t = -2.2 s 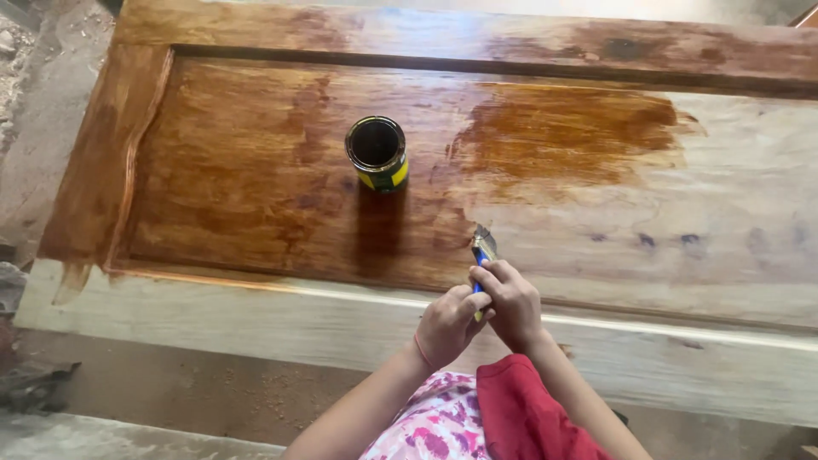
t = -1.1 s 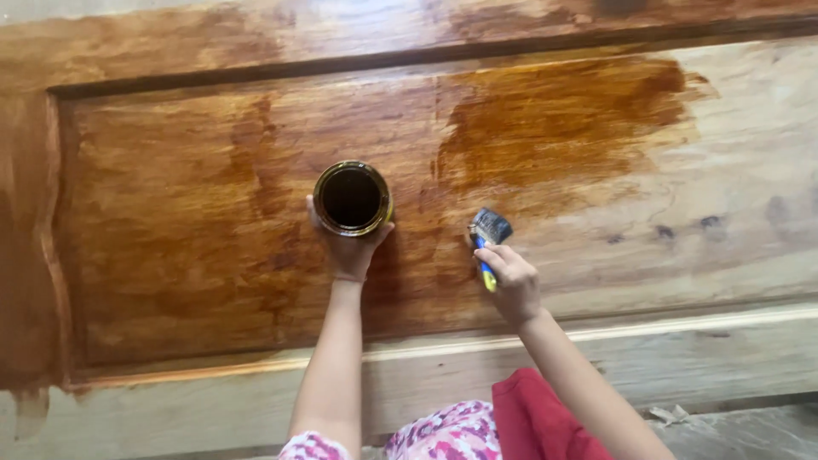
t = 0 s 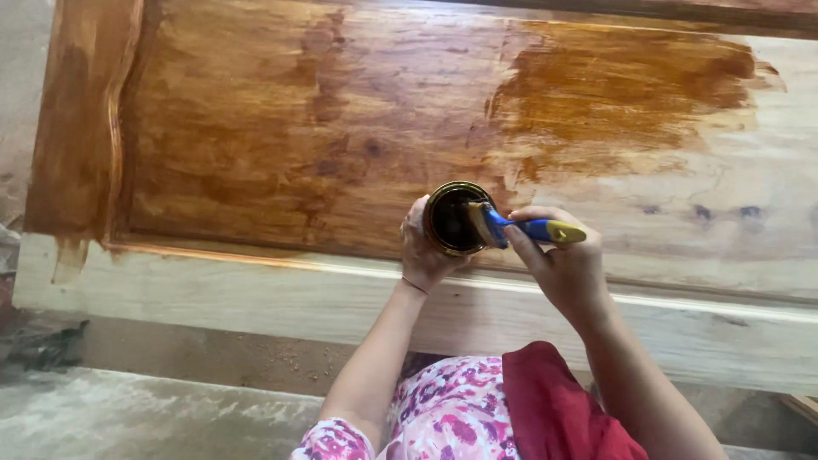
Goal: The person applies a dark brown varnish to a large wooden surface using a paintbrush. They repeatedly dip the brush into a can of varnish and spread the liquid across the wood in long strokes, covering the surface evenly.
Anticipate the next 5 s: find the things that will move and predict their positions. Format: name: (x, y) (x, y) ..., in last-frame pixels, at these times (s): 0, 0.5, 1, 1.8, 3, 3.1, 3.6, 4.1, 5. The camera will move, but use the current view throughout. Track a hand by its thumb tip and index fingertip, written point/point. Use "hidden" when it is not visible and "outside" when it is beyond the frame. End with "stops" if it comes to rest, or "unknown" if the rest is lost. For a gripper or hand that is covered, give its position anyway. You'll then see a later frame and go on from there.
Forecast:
open yellow and green varnish can: (459, 218) (466, 223) (467, 229) (472, 235) (410, 215) (392, 210) (361, 200) (362, 187) (362, 187)
paintbrush with blue and yellow handle: (514, 229) (467, 233) (496, 235) (477, 247) (627, 273) (619, 276) (621, 269) (638, 234) (769, 165)
left hand: (478, 249)/(433, 200) (477, 259)/(440, 207) (485, 258)/(442, 207) (473, 268)/(452, 211) (440, 249)/(383, 205) (423, 244)/(365, 202) (392, 242)/(325, 205) (392, 325)/(350, 282) (398, 335)/(350, 290)
right hand: (501, 228)/(504, 223) (462, 234)/(461, 223) (492, 237)/(493, 229) (488, 253)/(493, 244) (650, 272)/(658, 268) (638, 276)/(645, 272) (639, 270)/(646, 271) (627, 241)/(644, 238) (772, 159)/(774, 159)

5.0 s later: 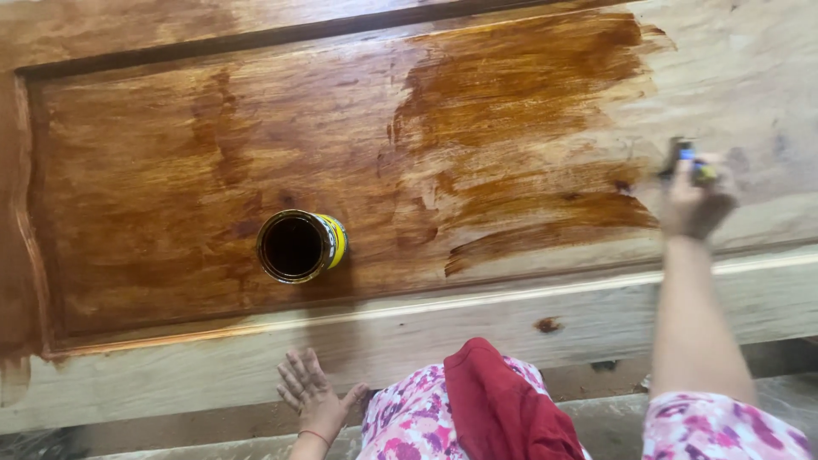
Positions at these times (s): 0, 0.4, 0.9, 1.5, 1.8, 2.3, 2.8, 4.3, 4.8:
paintbrush with blue and yellow handle: (685, 160) (444, 200) (631, 132) (468, 199) (453, 266) (525, 256) (456, 292) (413, 323) (389, 271)
left hand: (365, 385)/(306, 352) (370, 382)/(311, 348) (367, 382)/(309, 346) (366, 383)/(307, 350) (363, 384)/(304, 351) (357, 388)/(298, 355) (359, 389)/(299, 355) (362, 397)/(302, 361) (409, 378)/(386, 335)
right hand: (687, 154)/(688, 153) (444, 206)/(447, 197) (649, 130)/(656, 123) (460, 213)/(458, 212) (462, 277)/(467, 267) (517, 267)/(520, 266) (464, 301)/(466, 295) (419, 332)/(404, 334) (401, 266)/(410, 257)

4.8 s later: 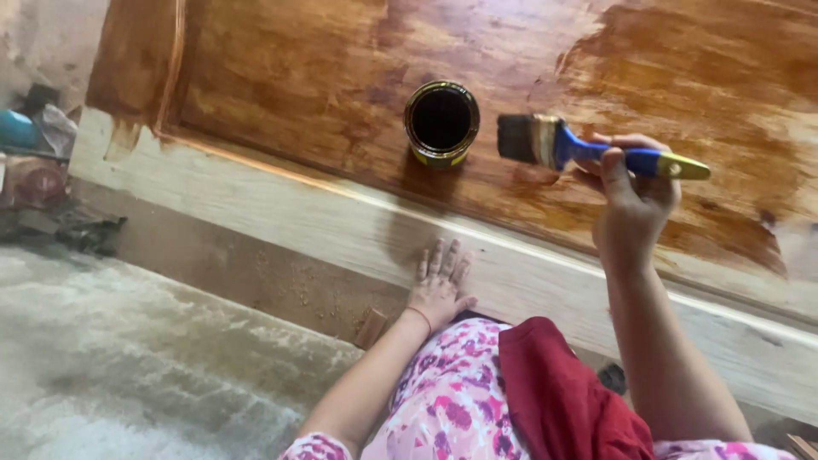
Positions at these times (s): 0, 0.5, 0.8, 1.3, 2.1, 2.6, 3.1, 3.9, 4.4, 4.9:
open yellow and green varnish can: (441, 124) (441, 124) (441, 124) (441, 124) (441, 124) (441, 148) (452, 155) (485, 169) (496, 177) (506, 177)
paintbrush with blue and yellow handle: (585, 149) (434, 120) (440, 128) (446, 126) (418, 118) (467, 130) (503, 150) (592, 184) (581, 203) (625, 208)
left hand: (476, 299)/(469, 252) (469, 296)/(455, 249) (470, 299)/(459, 251) (471, 301)/(461, 252) (462, 249)/(422, 203) (472, 189)/(414, 124) (482, 192)/(431, 131) (506, 212)/(474, 143) (521, 212)/(487, 147) (533, 207)/(511, 149)
right hand: (608, 145)/(617, 142) (430, 125)/(433, 113) (440, 128)/(438, 117) (440, 133)/(448, 121) (422, 125)/(432, 114) (463, 136)/(467, 124) (512, 149)/(513, 143) (629, 179)/(630, 181) (562, 193)/(593, 196) (652, 202)/(670, 209)

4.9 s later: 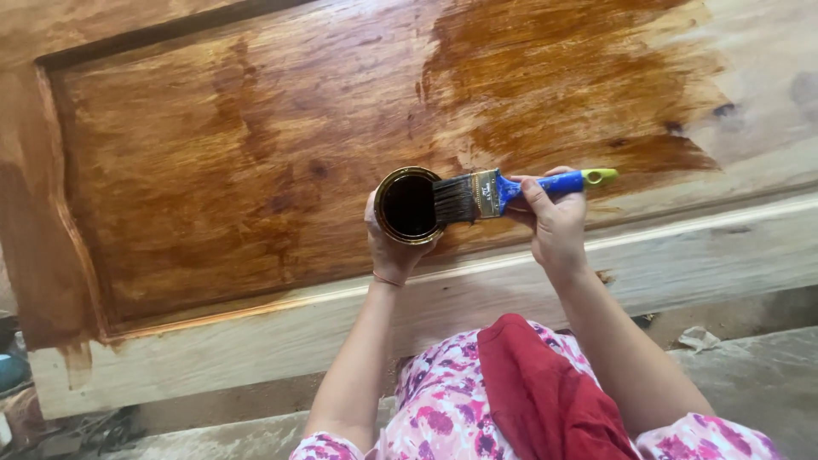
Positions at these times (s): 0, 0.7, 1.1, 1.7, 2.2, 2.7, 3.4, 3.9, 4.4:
open yellow and green varnish can: (410, 206) (444, 172) (415, 185) (379, 186) (373, 180) (359, 182) (350, 177) (344, 172) (358, 174)
paintbrush with blue and yellow handle: (514, 190) (668, 184) (764, 140) (585, 159) (657, 113) (564, 130) (428, 137) (612, 58) (493, 60)
left hand: (442, 223)/(394, 187) (447, 216)/(384, 192) (412, 222)/(348, 209) (386, 220)/(321, 214) (381, 220)/(315, 213) (384, 221)/(315, 212) (382, 230)/(322, 212) (381, 229)/(318, 210) (395, 234)/(340, 211)
right hand: (531, 177)/(551, 173) (691, 176)/(711, 175) (760, 131)/(769, 131) (584, 158)/(597, 155) (651, 110)/(657, 105) (563, 127)/(571, 124) (429, 139)/(430, 133) (602, 58)/(610, 51) (489, 64)/(496, 59)

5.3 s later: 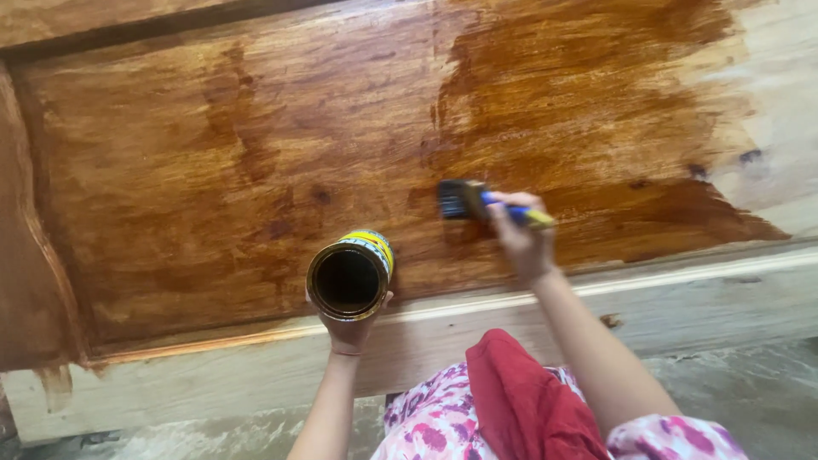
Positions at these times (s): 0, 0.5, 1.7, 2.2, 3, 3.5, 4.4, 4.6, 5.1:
open yellow and green varnish can: (350, 275) (345, 273) (334, 265) (333, 269) (348, 269) stops
paintbrush with blue and yellow handle: (491, 204) (502, 214) (512, 260) (530, 251) (618, 270) (696, 240) (707, 165) (627, 157) (596, 182)
left hand: (383, 291)/(325, 266) (383, 290)/(316, 271) (375, 284)/(308, 265) (376, 283)/(307, 265) (390, 285)/(327, 264) (389, 286)/(324, 266) stops
right hand: (487, 204)/(496, 203) (492, 223)/(492, 224) (518, 266)/(511, 268) (525, 262)/(525, 262) (609, 271)/(608, 277) (687, 242)/(696, 251) (702, 164)/(718, 160) (627, 160)/(627, 156) (599, 177)/(608, 173)

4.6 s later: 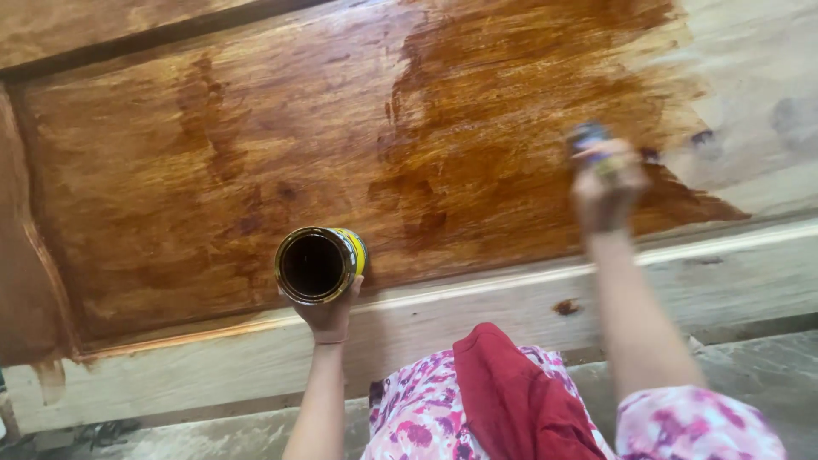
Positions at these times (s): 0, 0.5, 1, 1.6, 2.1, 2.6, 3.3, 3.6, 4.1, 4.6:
open yellow and green varnish can: (320, 264) (319, 264) (325, 264) (320, 268) (315, 276) (324, 279) (303, 280) (306, 274) (319, 269) (302, 269)
paintbrush with blue and yellow handle: (593, 149) (565, 175) (578, 155) (551, 179) (533, 207) (700, 181) (453, 175) (683, 91) (364, 140) (469, 81)
left hand: (359, 279)/(296, 259) (360, 280)/(294, 263) (365, 283)/(297, 264) (358, 287)/(281, 267) (355, 291)/(279, 271) (363, 296)/(288, 274) (348, 279)/(264, 281) (352, 277)/(266, 281) (356, 286)/(295, 274) (345, 281)/(265, 273)
right hand: (593, 153)/(592, 149) (568, 171)/(576, 166) (572, 158)/(578, 160) (558, 173)/(564, 169) (549, 199)/(556, 194) (690, 174)/(690, 177) (457, 172)/(457, 172) (658, 87)/(667, 87) (368, 146)/(363, 141) (479, 97)/(461, 87)

